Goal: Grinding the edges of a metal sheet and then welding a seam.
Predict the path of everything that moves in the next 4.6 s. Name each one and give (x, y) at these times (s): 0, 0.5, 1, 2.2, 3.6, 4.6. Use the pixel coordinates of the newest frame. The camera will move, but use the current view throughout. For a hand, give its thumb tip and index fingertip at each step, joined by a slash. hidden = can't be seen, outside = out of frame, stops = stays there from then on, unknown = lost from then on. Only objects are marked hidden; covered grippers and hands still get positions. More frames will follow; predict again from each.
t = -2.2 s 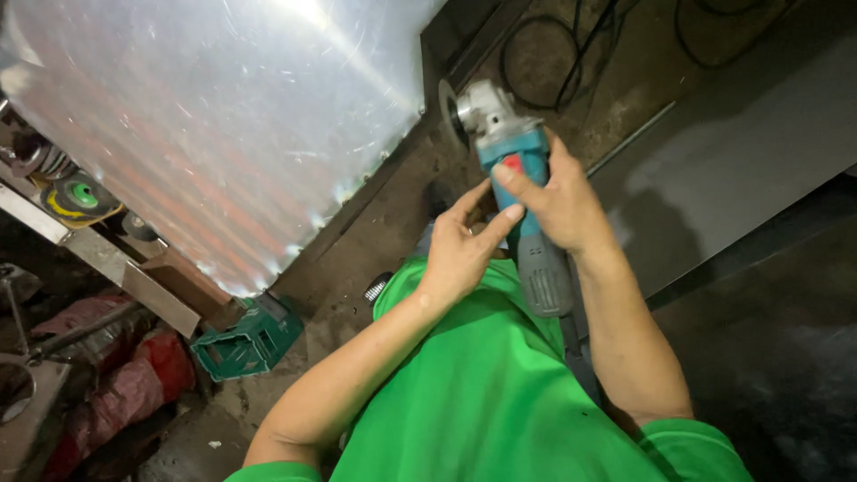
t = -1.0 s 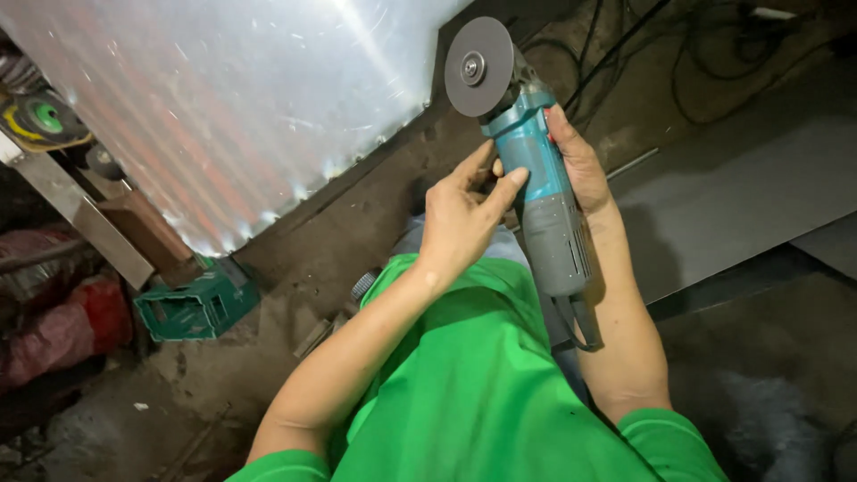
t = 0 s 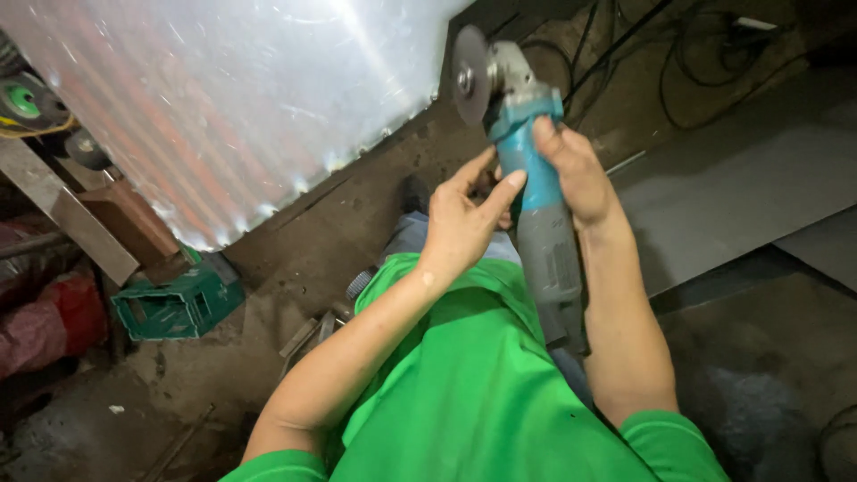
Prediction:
teal and grey angle grinder: (532, 171) (505, 199) (505, 187) (508, 199) (508, 201) (502, 180)
left hand: (516, 181)/(501, 148) (470, 198)/(485, 188) (469, 183)/(486, 176) (473, 199)/(488, 188) (493, 185)/(495, 209) (488, 169)/(495, 195)
right hand: (550, 116)/(512, 140) (480, 185)/(509, 139) (478, 169)/(509, 120) (479, 184)/(507, 136) (485, 198)/(514, 130) (479, 183)/(513, 107)

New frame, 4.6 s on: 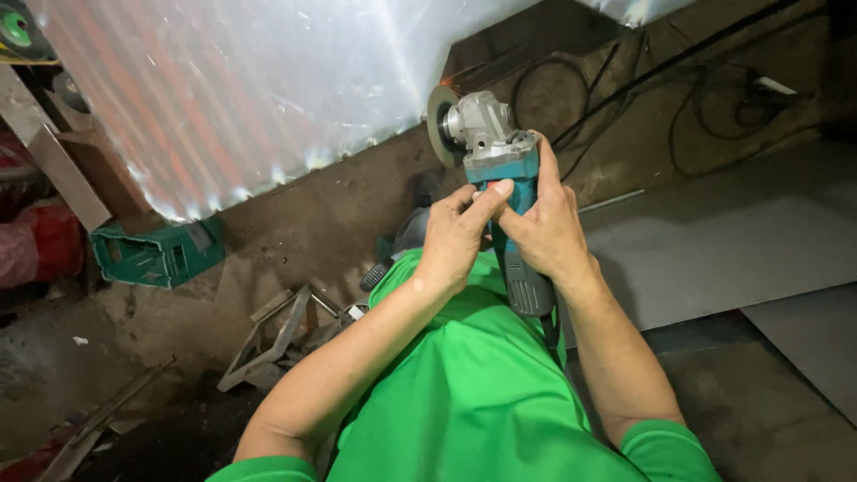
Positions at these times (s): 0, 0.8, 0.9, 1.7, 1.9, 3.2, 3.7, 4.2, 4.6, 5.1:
teal and grey angle grinder: (510, 198) (541, 199) (547, 202) (532, 199) (518, 195) (508, 205) (515, 195) (513, 190) (506, 202) (515, 193)
left hand: (500, 186)/(501, 211) (466, 176)/(436, 147) (437, 131)/(400, 96) (403, 115)/(394, 111) (448, 189)/(439, 194) (486, 209)/(485, 197) (492, 199)/(485, 188) (490, 196)/(485, 187) (486, 207)/(481, 197) (493, 198)/(486, 187)
right hand: (487, 197)/(533, 128) (515, 196)/(566, 136) (522, 191)/(568, 135) (506, 190)/(547, 133) (491, 190)/(531, 132) (480, 204)/(526, 137) (487, 195)/(535, 129) (487, 191)/(536, 126) (482, 203)/(528, 135) (490, 193)/(540, 125)

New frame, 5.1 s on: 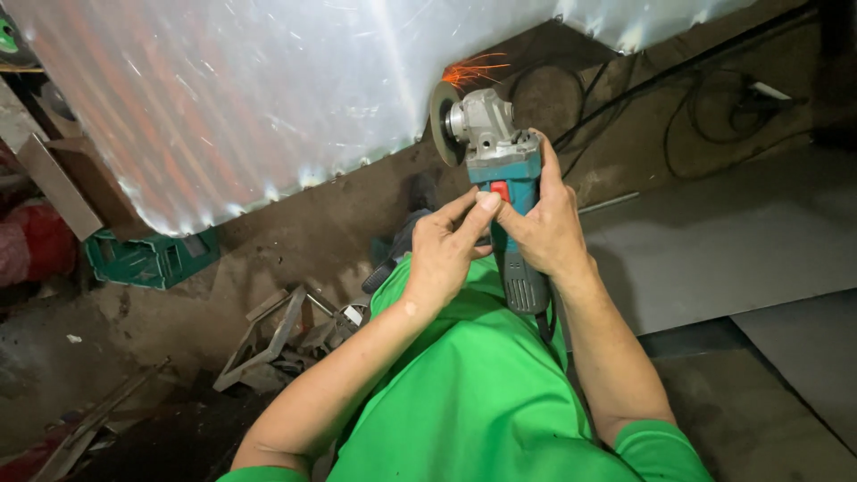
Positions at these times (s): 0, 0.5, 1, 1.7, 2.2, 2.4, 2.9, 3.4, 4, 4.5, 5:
teal and grey angle grinder: (510, 197) (512, 195) (511, 188) (506, 211) (518, 193) (516, 199) (517, 208) (515, 208) (516, 208) (515, 208) (518, 226)
left hand: (487, 202)/(480, 190) (490, 200)/(479, 187) (491, 192)/(480, 180) (485, 218)/(477, 204) (498, 197)/(489, 186) (496, 205)/(485, 190) (499, 214)/(489, 200) (495, 215)/(493, 202) (496, 203)/(501, 203) (497, 205)/(492, 199) (508, 223)/(500, 220)
right hand: (484, 198)/(535, 128) (483, 196)/(534, 127) (484, 187)/(538, 124) (482, 212)/(532, 141) (491, 191)/(542, 127) (490, 199)/(543, 132) (493, 209)/(540, 143) (493, 207)/(543, 138) (501, 212)/(542, 141) (495, 209)/(541, 145) (501, 224)/(551, 165)

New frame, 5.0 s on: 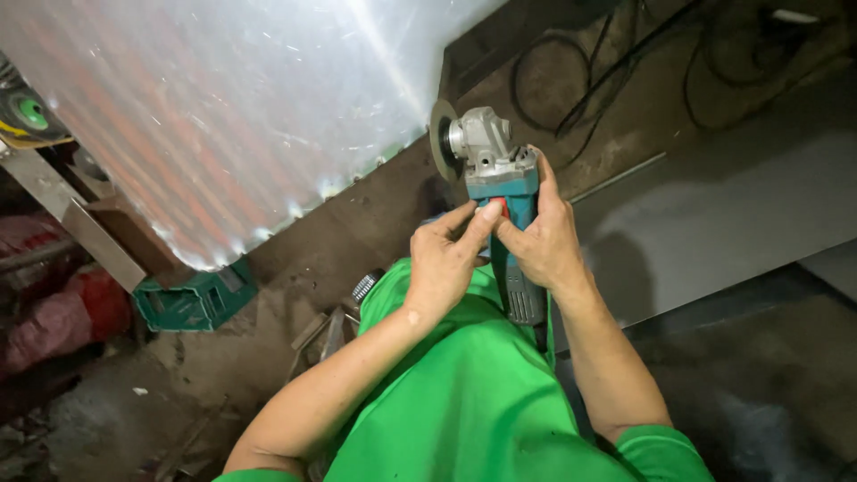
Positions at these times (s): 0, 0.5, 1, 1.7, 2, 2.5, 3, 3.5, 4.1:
teal and grey angle grinder: (508, 212) (505, 212) (502, 214) (547, 227) (520, 229) (480, 238) (474, 241) stops
left hand: (494, 210)/(490, 208) (488, 208)/(487, 209) (486, 210)/(488, 215) (534, 239)/(511, 201) (510, 221)/(506, 225) (468, 221)/(480, 233) (465, 226)/(477, 236) stops
right hand: (491, 212)/(533, 145) (486, 208)/(530, 146) (482, 211)/(524, 147) (558, 202)/(543, 186) (538, 194)/(512, 199) (491, 202)/(487, 191) (477, 208)/(486, 196) stops

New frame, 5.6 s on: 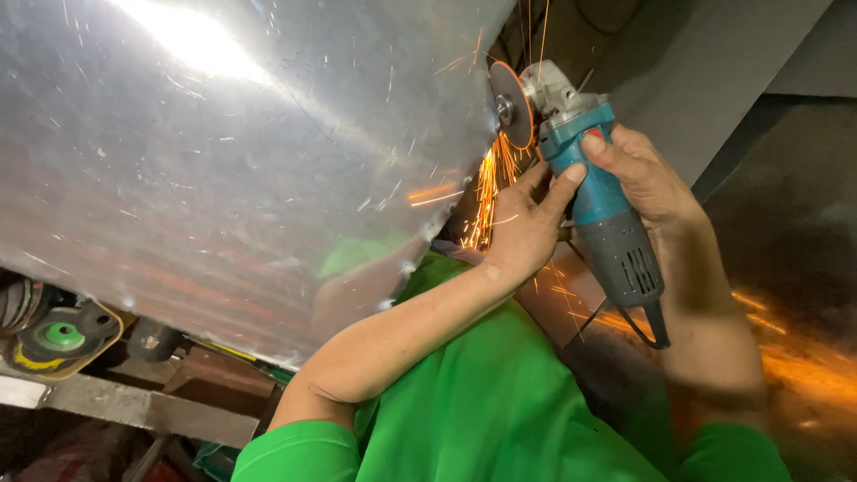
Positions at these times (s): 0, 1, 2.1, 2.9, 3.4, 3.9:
teal and grey angle grinder: (589, 179) (587, 178) (587, 176) (582, 172) (571, 181) (574, 192)
left hand: (578, 171)/(581, 164) (578, 168)/(578, 183) (575, 168)/(576, 170) (570, 162)/(570, 163) (559, 184)/(545, 179) (410, 70)/(398, 77)
right hand: (593, 140)/(565, 141) (590, 137)/(564, 136) (589, 137)/(562, 132) (583, 136)/(561, 135) (575, 142)/(547, 140) (594, 146)/(552, 161)

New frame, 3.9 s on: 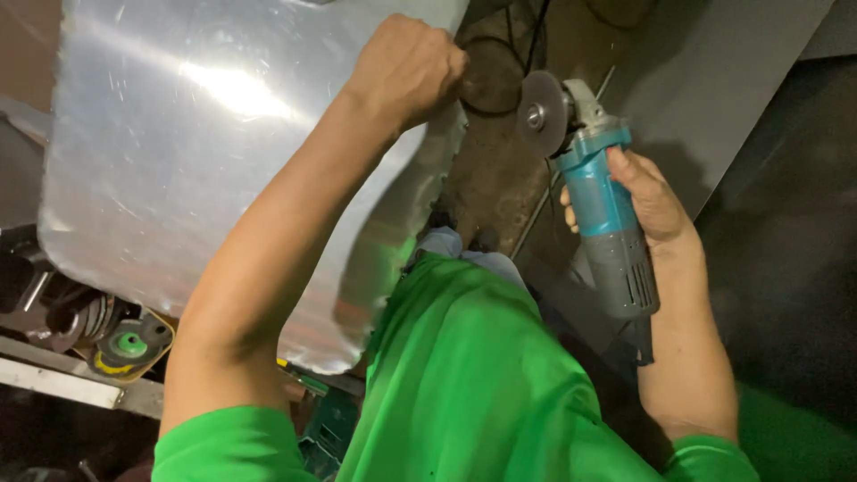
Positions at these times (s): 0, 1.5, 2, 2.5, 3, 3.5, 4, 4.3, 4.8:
teal and grey angle grinder: (599, 195) (582, 191) (583, 194) (577, 179) (600, 207) (642, 186) (648, 167) (635, 167) (571, 161)
left hand: (441, 69)/(430, 76) (572, 197)/(566, 181) (573, 204)/(566, 190) (571, 189)/(557, 165) (531, 196)/(509, 196) (454, 81)/(409, 78) (411, 108)/(378, 97) (449, 181)/(442, 187) (563, 178)/(565, 177)
right hand: (620, 148)/(578, 163) (579, 151)/(563, 145) (579, 155)/(567, 152) (571, 142)/(560, 142) (593, 178)/(573, 175) (627, 162)/(618, 146) (629, 149)/(621, 130) (615, 158)/(614, 114) (544, 175)/(569, 90)

